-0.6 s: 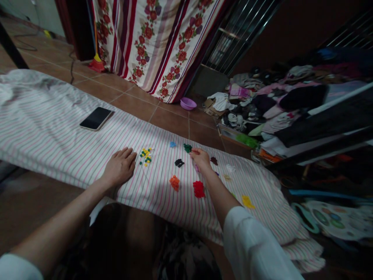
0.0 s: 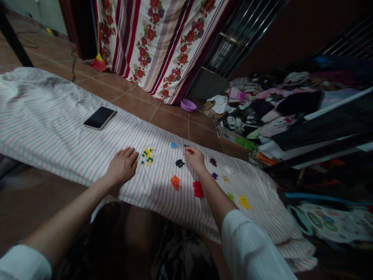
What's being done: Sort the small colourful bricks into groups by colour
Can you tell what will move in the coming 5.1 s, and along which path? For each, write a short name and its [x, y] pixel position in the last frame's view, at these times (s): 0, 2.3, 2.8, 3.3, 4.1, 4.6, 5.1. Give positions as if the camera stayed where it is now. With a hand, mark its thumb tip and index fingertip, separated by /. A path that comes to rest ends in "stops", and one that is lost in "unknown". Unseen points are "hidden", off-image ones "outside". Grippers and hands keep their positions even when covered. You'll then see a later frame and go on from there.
small dark green brick: [185, 146] [193, 152] [191, 152] hidden hidden hidden hidden
small yellow brick: hidden hidden hidden hidden hidden [150, 153] [183, 169]
right hand: [186, 152]/[183, 150] [192, 154]/[192, 152] [191, 155]/[190, 151] unknown

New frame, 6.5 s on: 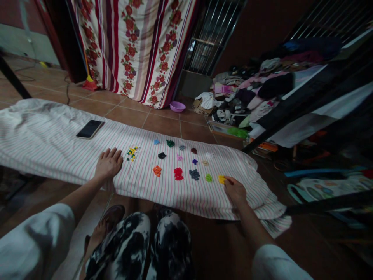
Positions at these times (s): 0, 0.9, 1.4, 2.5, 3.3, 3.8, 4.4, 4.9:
small yellow brick: hidden hidden hidden [135, 153] [193, 166] [225, 179] [223, 176] hidden
right hand: [226, 181]/[223, 178] [192, 162]/[190, 160] [138, 157]/[134, 154] [136, 157]/[134, 156] [193, 169]/[191, 167] [228, 181]/[225, 179] [226, 183]/[222, 175] [219, 179]/[217, 174]

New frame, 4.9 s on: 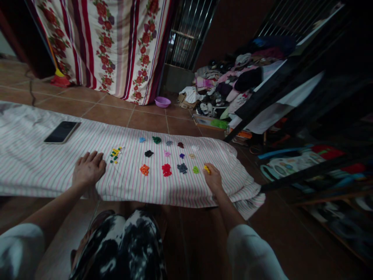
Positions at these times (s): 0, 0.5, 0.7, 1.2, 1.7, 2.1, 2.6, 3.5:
right hand: [205, 169]/[203, 165] [206, 168]/[203, 165] [205, 168]/[203, 166] [205, 162]/[204, 160] [149, 152]/[145, 150] [123, 153]/[120, 151] [121, 151]/[120, 152] [123, 148]/[125, 147]

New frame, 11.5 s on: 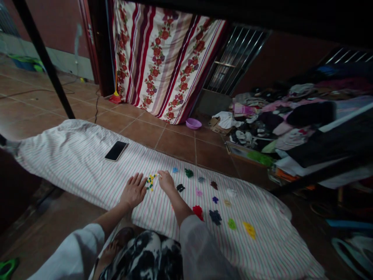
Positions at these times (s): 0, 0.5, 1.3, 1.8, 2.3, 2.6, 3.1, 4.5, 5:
small white brick: [157, 173] [169, 172] [235, 193] hidden hidden hidden hidden hidden hidden
small yellow brick: hidden hidden hidden hidden hidden hidden [152, 177] [215, 207] [250, 230]
right hand: [161, 177]/[157, 173] [169, 175]/[168, 173] [237, 195]/[235, 191] unknown

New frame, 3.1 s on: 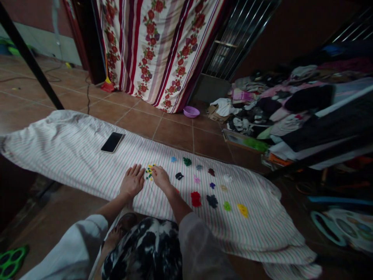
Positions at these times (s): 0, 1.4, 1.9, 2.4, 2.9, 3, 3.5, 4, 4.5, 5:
small yellow brick: [151, 167] [213, 192] [244, 211] [245, 212] hidden hidden hidden hidden hidden hidden
small yellow brick: hidden hidden hidden hidden hidden hidden [150, 177] [153, 177] [163, 184] [204, 195]
right hand: [154, 172]/[150, 170] [214, 195]/[212, 192] [248, 215]/[244, 211] [249, 216]/[245, 211] [225, 196]/[221, 190] [208, 190]/[203, 184] [151, 180]/[150, 178] [154, 180]/[152, 179] [164, 185]/[162, 183] [205, 197]/[203, 195]

